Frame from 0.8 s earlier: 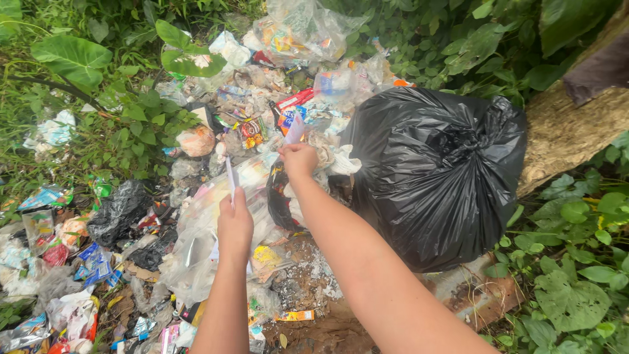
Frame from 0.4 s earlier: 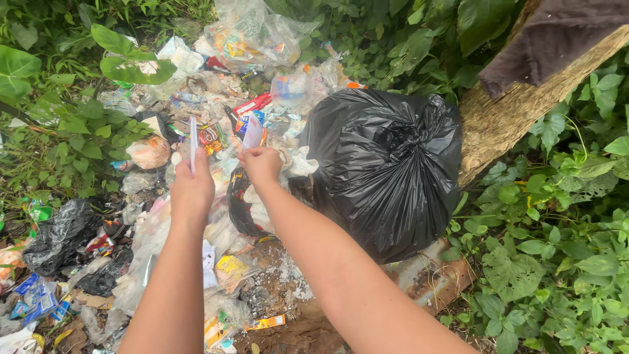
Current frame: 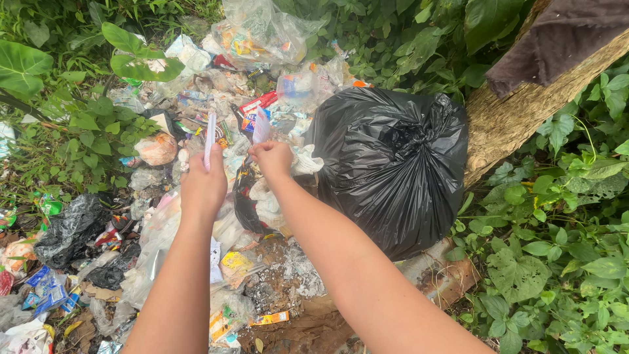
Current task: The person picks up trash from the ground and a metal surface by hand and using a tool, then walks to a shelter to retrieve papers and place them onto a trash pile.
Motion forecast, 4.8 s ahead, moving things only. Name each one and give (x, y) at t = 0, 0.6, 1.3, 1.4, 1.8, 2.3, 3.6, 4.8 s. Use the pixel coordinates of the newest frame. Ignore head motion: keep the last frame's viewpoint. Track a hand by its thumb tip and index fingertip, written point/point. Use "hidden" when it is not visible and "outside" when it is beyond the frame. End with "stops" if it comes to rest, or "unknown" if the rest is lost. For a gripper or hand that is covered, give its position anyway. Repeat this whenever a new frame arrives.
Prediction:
folded white paper stack: (209, 139) (211, 146) (212, 156) (214, 157) (218, 168) (239, 222) (367, 296) (362, 283)
small white paper with pink marks: (261, 127) (257, 132) (260, 130) (260, 132) (263, 147) (283, 194) (400, 293) (382, 263)
left hand: (216, 147)/(203, 156) (217, 154)/(202, 160) (216, 166)/(208, 175) (218, 165)/(209, 173) (223, 182)/(216, 189) (244, 243)/(246, 246) (377, 315)/(356, 306) (368, 301)/(352, 295)
right hand: (257, 147)/(253, 148) (254, 150)/(251, 151) (258, 149)/(256, 151) (258, 152)/(255, 154) (261, 168)/(259, 169) (278, 227)/(276, 225) (391, 320)/(388, 320) (372, 283)/(371, 281)

